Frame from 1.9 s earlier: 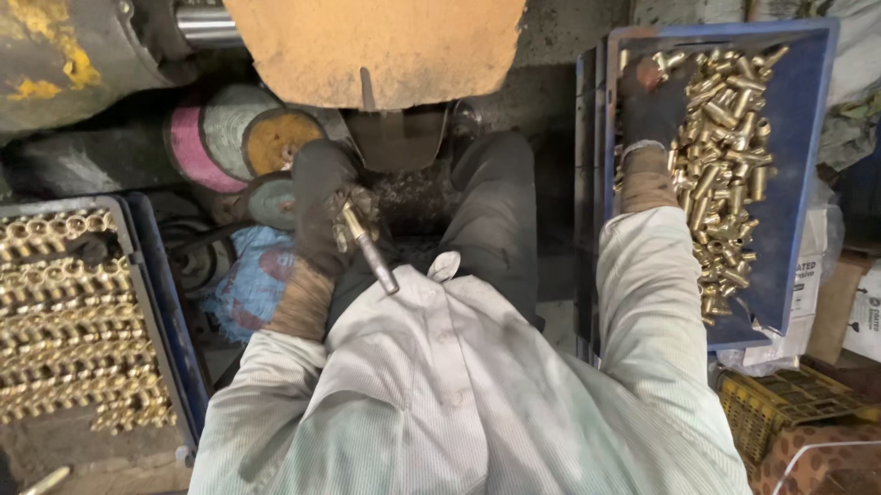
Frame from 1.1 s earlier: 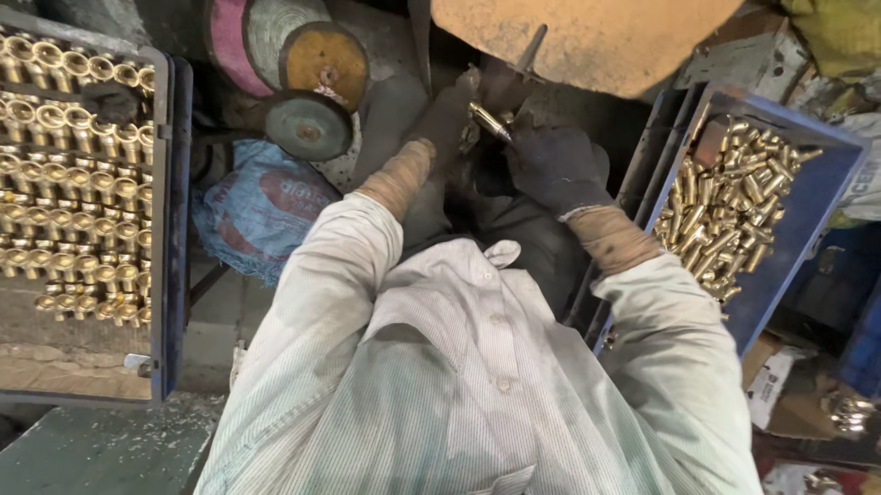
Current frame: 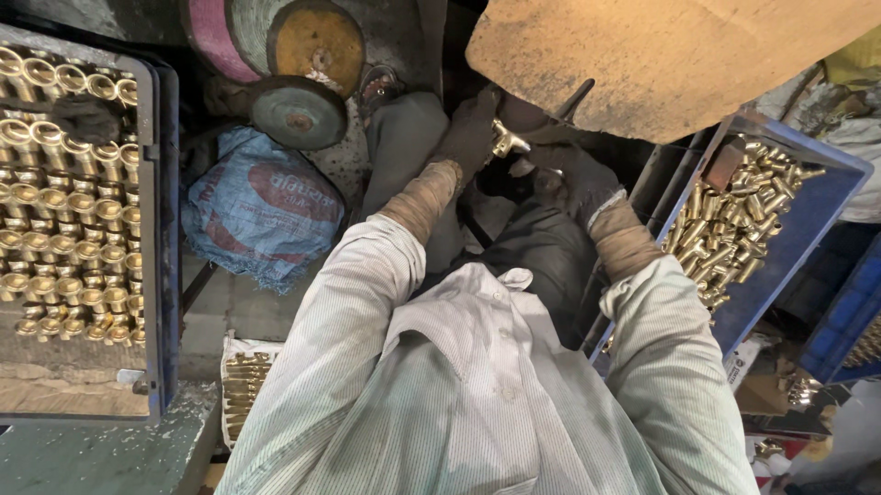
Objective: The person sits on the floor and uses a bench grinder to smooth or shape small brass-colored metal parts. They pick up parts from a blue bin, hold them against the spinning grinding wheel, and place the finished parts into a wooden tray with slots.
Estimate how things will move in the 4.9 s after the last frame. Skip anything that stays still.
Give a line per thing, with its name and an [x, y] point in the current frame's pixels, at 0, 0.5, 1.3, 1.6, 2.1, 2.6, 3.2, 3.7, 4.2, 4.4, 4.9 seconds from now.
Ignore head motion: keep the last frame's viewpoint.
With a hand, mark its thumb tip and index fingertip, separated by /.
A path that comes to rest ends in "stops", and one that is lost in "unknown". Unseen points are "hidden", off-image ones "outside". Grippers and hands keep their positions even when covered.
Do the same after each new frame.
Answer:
brass T-shaped fitting: [505, 138] [499, 121] [504, 139] [499, 134] [515, 125] [484, 122] [475, 123] [473, 125] [468, 128] [472, 129] [490, 117]
steel holding rod: [529, 148] [518, 139] [529, 147] [543, 153] [556, 134] [510, 124] [500, 119] [504, 123] [495, 125] [495, 122] [536, 137]
left hand: [489, 92]/[492, 103] [485, 74]/[508, 85] [492, 89]/[494, 105] [483, 84]/[481, 92] [493, 114]/[496, 110] [473, 101]/[462, 89] [459, 109]/[453, 86] [446, 108]/[442, 92] [450, 113]/[447, 96] [456, 106]/[451, 88] [472, 78]/[474, 90]
right hand: [545, 169]/[529, 150] [530, 154]/[538, 138] [526, 158]/[523, 156] [532, 157]/[519, 154] [555, 141]/[555, 120] [519, 124]/[520, 115] [514, 112]/[514, 111] [516, 122]/[519, 124] [493, 142]/[504, 129] [508, 120]/[505, 120] [543, 151]/[553, 126]

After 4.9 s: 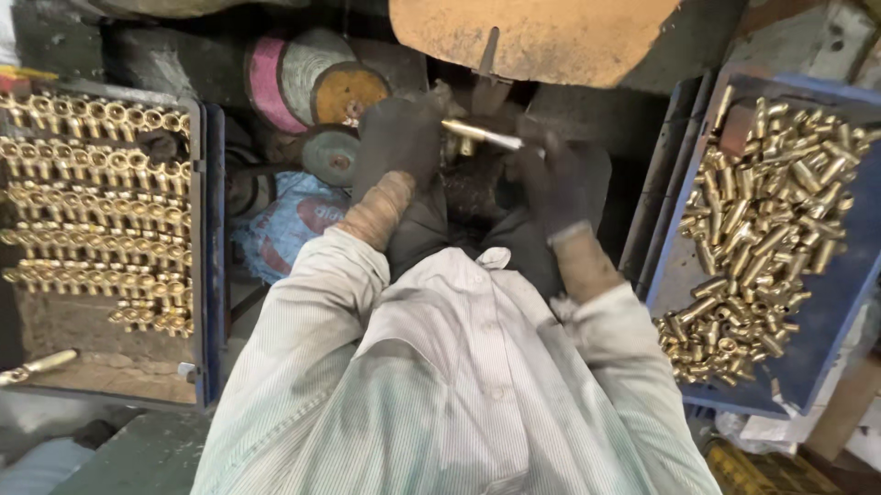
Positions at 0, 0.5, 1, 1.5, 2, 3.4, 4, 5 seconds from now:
brass T-shaped fitting: [465, 131] [481, 135] [477, 128] [495, 140] [569, 78] [557, 51] [511, 117] [484, 142]
steel holding rod: [508, 142] [506, 152] [495, 134] [495, 209] [531, 164] [519, 167] [509, 199] [510, 158]
left hand: [447, 99]/[453, 110] [463, 96]/[479, 120] [463, 93]/[473, 120] [489, 100]/[514, 68] unknown
right hand: [516, 154]/[525, 129] [508, 160]/[521, 158] [517, 137]/[516, 137] [475, 247]/[476, 199] [495, 207]/[514, 133] [495, 226]/[489, 144] [494, 239]/[482, 199] [501, 164]/[501, 156]

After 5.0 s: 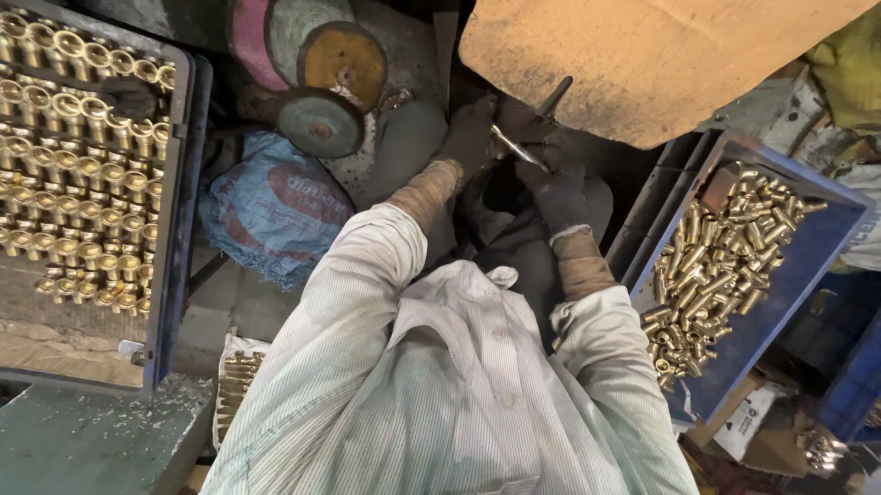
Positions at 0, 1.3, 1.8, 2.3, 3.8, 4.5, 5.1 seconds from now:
brass T-shaped fitting: [504, 139] [493, 121] [503, 125] [497, 135] [398, 245] [16, 261] [18, 260]
steel holding rod: [533, 161] [520, 131] [539, 146] [530, 146] [429, 267] [415, 213] [396, 219]
left hand: [487, 105]/[492, 121] [478, 103]/[481, 98] [486, 112]/[488, 98] [488, 119]/[487, 106] [383, 223]/[393, 218] [20, 283]/outside [33, 273]/[31, 272]
right hand: [522, 166]/[523, 157] [537, 144]/[534, 137] [532, 153]/[543, 142] [527, 149]/[535, 141] [430, 273]/[419, 263] [423, 218]/[417, 227] [413, 224]/[403, 231]

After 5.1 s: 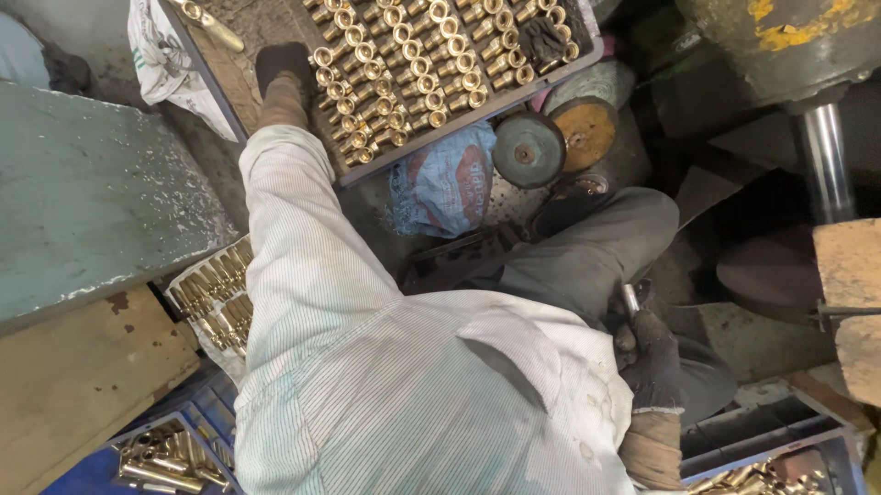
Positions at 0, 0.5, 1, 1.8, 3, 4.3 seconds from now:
brass T-shaped fitting: hidden hidden hidden hidden outside [747, 448]
steel holding rod: [630, 298] [622, 294] [662, 359] outside outside [733, 469]
left hand: [303, 65]/[300, 61] [285, 44]/[283, 43] [555, 116]/[561, 121] [662, 288]/[669, 272] [713, 343]/[716, 328] [727, 473]/[775, 452]
right hand: [645, 316]/[625, 310] [637, 310]/[620, 300] [680, 366]/[646, 343] [718, 493]/[720, 493] outside [716, 464]/[737, 451]

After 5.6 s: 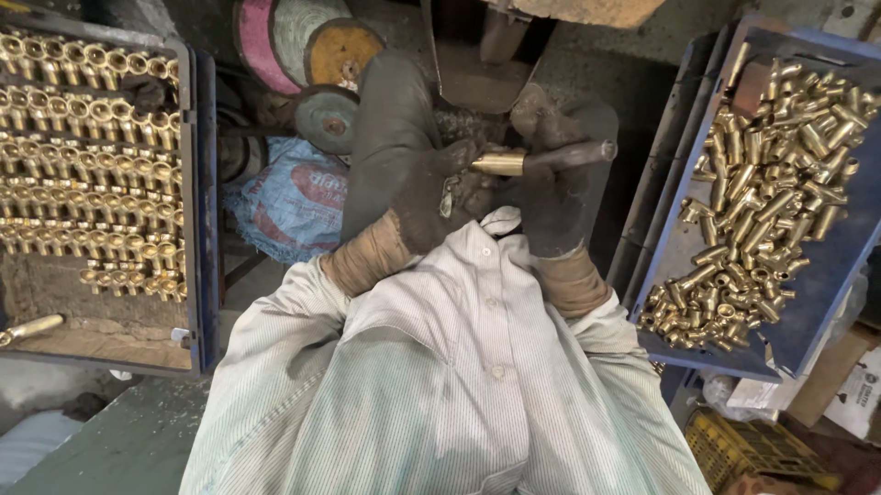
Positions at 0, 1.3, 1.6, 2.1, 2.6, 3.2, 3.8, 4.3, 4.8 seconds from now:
brass T-shaped fitting: [500, 164] [454, 130] [435, 121] [463, 92] [453, 85] [448, 81] [437, 114] [463, 115] [462, 94]
steel holding rod: [567, 157] [505, 151] [482, 140] [501, 100] [512, 87] [503, 106] [492, 128] [508, 118] [493, 99]
reddish-brown polishing compound bar: [750, 88] [750, 88] [731, 61] [550, 121] [469, 110] [493, 98] [736, 84] [732, 91] [732, 91]
left hand: [466, 150]/[490, 148] [451, 112]/[453, 124] [422, 108]/[422, 119] [433, 72]/[434, 82] [448, 63]/[449, 74] [428, 63]/[437, 75] [410, 92]/[421, 95] [435, 90]/[446, 84] [438, 74]/[441, 66]
right hand: [530, 168]/[538, 134] [596, 95]/[596, 86] [704, 76]/[734, 69] [558, 142]/[553, 101] [485, 111]/[473, 103] [508, 105]/[496, 79] [730, 85]/[779, 75] [526, 123]/[519, 114] [500, 100]/[503, 89]

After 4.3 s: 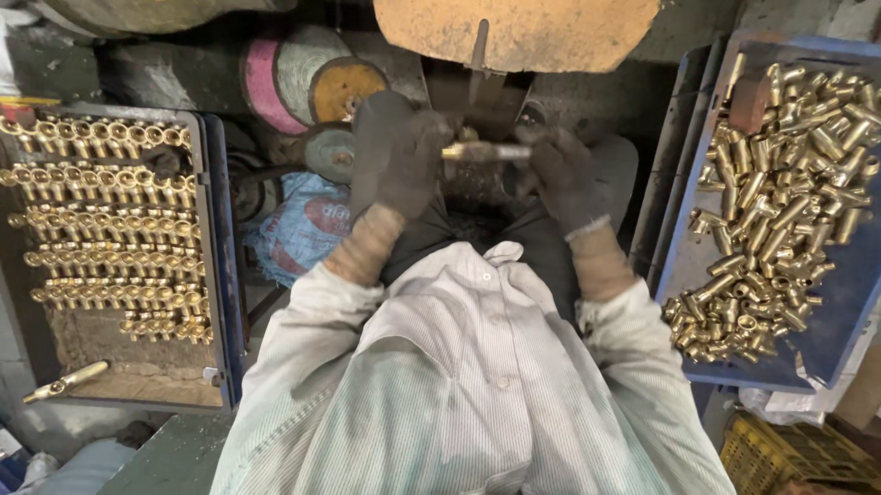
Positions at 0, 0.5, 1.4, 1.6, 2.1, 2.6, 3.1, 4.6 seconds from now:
brass T-shaped fitting: [469, 151] [468, 124] [462, 122] [462, 126] [461, 126] [458, 125] [473, 118] [494, 129]
steel holding rod: [515, 151] [499, 124] [492, 115] [491, 115] [488, 117] [488, 118] [499, 109] [518, 134]
left hand: [441, 131]/[451, 122] [443, 111]/[445, 102] [443, 107]/[441, 96] [443, 121]/[439, 106] [437, 100]/[436, 92] [442, 122]/[439, 99] [454, 105]/[455, 82] [474, 102]/[489, 109]
right hand: [533, 155]/[525, 146] [507, 124]/[508, 114] [499, 121]/[499, 93] [492, 127]/[497, 91] [492, 132]/[495, 106] [499, 124]/[498, 121] [504, 120]/[508, 91] [520, 146]/[526, 139]

